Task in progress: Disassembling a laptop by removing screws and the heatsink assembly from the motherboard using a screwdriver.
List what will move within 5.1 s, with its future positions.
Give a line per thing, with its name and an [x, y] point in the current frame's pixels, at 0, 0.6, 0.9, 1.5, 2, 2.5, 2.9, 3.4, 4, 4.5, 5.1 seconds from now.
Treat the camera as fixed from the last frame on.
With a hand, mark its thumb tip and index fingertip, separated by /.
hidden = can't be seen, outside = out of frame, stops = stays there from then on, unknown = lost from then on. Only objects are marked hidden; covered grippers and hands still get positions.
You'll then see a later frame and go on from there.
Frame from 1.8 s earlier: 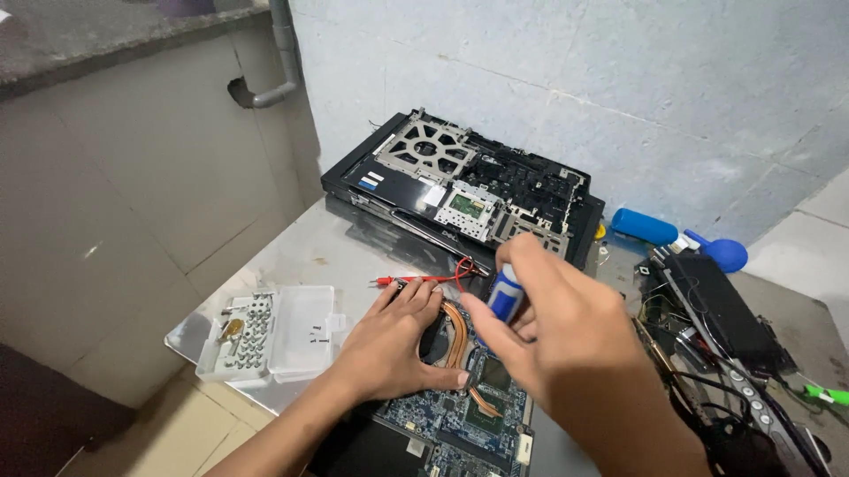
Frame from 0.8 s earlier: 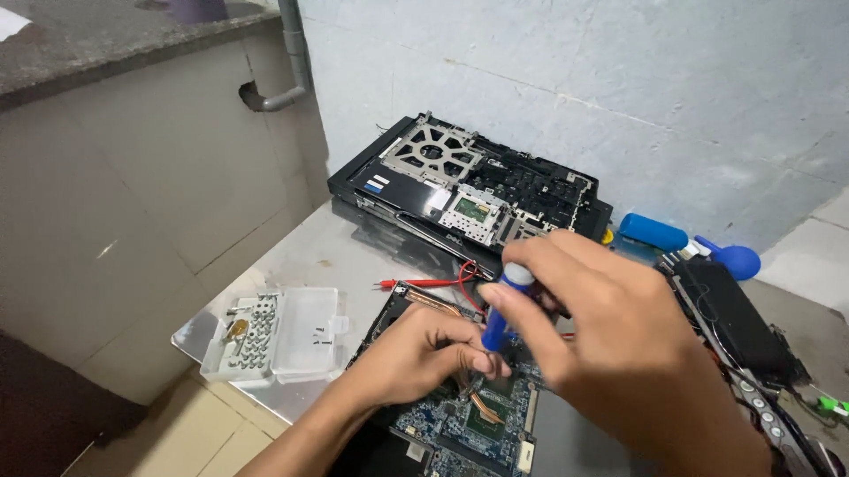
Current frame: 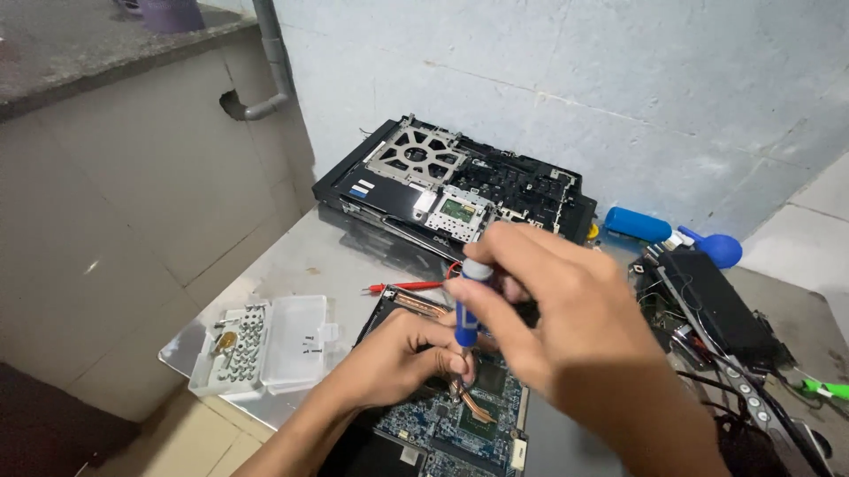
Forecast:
blue and grey screwdriver: [467, 322] [467, 309] [476, 322] [479, 319] [479, 327] [479, 307] [485, 297] [442, 303] [431, 300] [426, 294] [415, 298]
left hand: [460, 367]/[464, 384] [459, 366]/[463, 385] [459, 376]/[464, 394] [457, 379]/[459, 394] [437, 362]/[455, 344] [433, 367]/[451, 336] [430, 364]/[448, 342] [422, 363]/[445, 342] [427, 363]/[443, 337] [433, 364]/[449, 337] [433, 367]/[448, 338]
right hand: [466, 290]/[477, 274] [482, 285]/[458, 241] [466, 282]/[484, 269] [487, 291]/[469, 272] [435, 294]/[499, 309] [456, 302]/[473, 281] [463, 267]/[496, 267] [430, 272]/[457, 279] [407, 301]/[447, 251] [443, 294]/[432, 240] [426, 308]/[428, 244]

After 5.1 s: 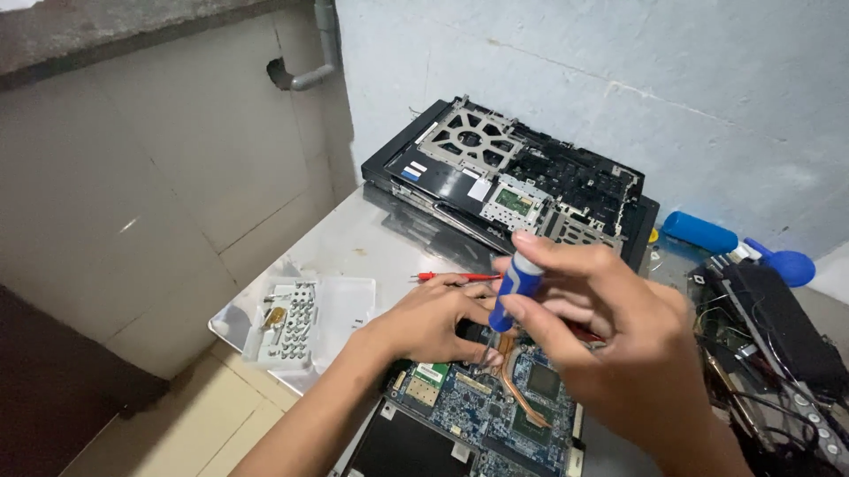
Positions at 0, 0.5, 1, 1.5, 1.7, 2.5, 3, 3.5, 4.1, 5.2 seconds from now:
blue and grey screwdriver: [509, 299] [499, 285] [514, 296] [523, 306] [518, 297] [514, 291] [514, 295] [508, 302] [502, 305] [513, 318]
right hand: [518, 311]/[532, 244] [480, 287]/[517, 236] [498, 291]/[551, 255] [509, 307]/[564, 271] [501, 309]/[547, 256] [507, 294]/[548, 250] [517, 309]/[549, 258] [519, 327]/[555, 277] [502, 302]/[538, 271] [503, 326]/[557, 278]

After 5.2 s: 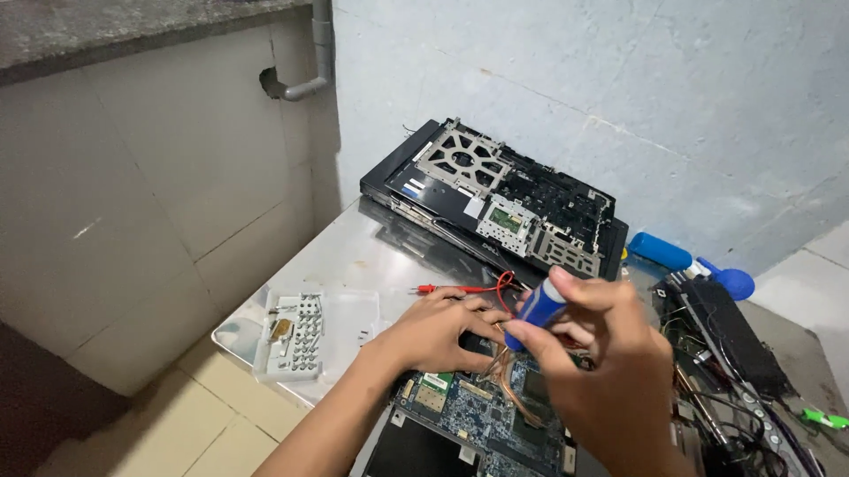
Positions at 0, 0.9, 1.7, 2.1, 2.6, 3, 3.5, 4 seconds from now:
blue and grey screwdriver: [528, 321] [524, 307] [572, 292] [570, 266] [565, 266] [563, 262] [553, 248] [539, 255]
left hand: [484, 370]/[499, 355] [492, 378]/[503, 351] [490, 344]/[501, 334] [474, 310]/[475, 303] stops
right hand: [517, 328]/[567, 286] [521, 320]/[554, 283] [600, 277]/[643, 243] [584, 264]/[624, 220] [576, 262]/[613, 219] [571, 255]/[607, 214] [548, 239]/[579, 201] [529, 235]/[569, 214]

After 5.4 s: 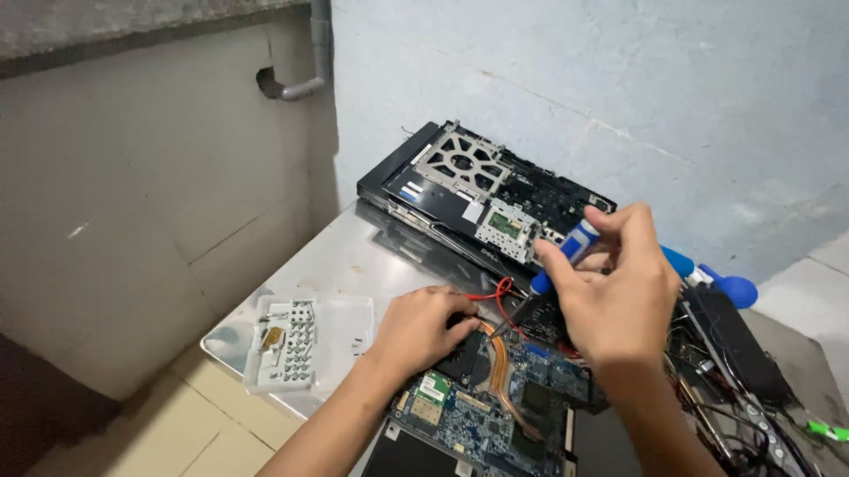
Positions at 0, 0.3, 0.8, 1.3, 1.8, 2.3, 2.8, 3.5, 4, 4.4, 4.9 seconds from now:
blue and grey screwdriver: [553, 268] [542, 263] [553, 271] [540, 267] [542, 266] [551, 268] [540, 266] [532, 264] [539, 267] [537, 265] [543, 263]
right hand: [547, 249]/[593, 224] [544, 255]/[568, 223] [548, 260]/[592, 232] [523, 256]/[571, 228] [518, 254]/[575, 226] [532, 255]/[588, 231] [527, 255]/[576, 219] [527, 261]/[565, 221] [542, 268]/[571, 234] [533, 269]/[564, 235] [530, 254]/[571, 223]

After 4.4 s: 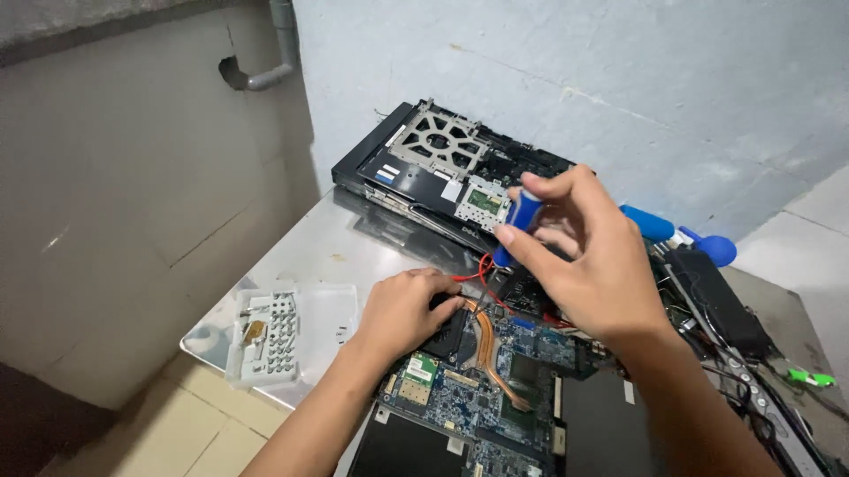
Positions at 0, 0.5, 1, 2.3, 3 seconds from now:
right hand: [508, 242]/[537, 205] [504, 227]/[544, 192] [487, 236]/[531, 201] [507, 227]/[539, 197] [524, 226]/[548, 200]

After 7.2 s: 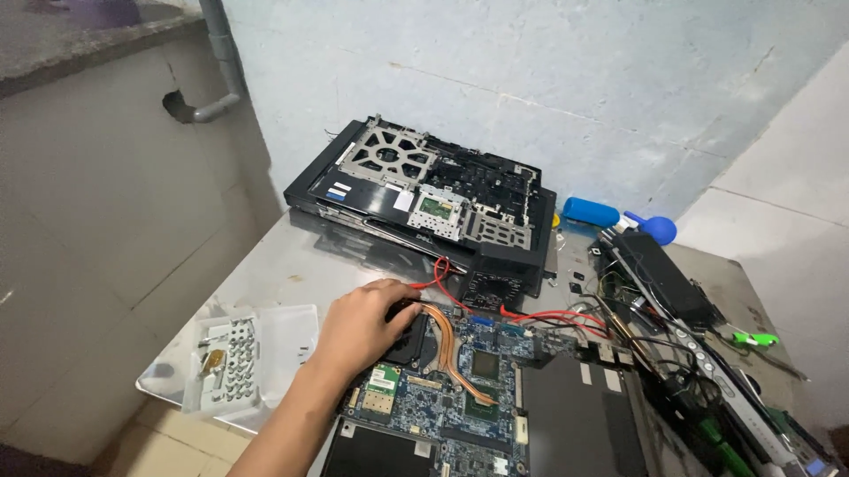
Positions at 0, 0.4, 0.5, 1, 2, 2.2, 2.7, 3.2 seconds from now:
blue and grey screwdriver: hidden [684, 300] [608, 242] [518, 262] [500, 258] [505, 254] [512, 255] [517, 254]

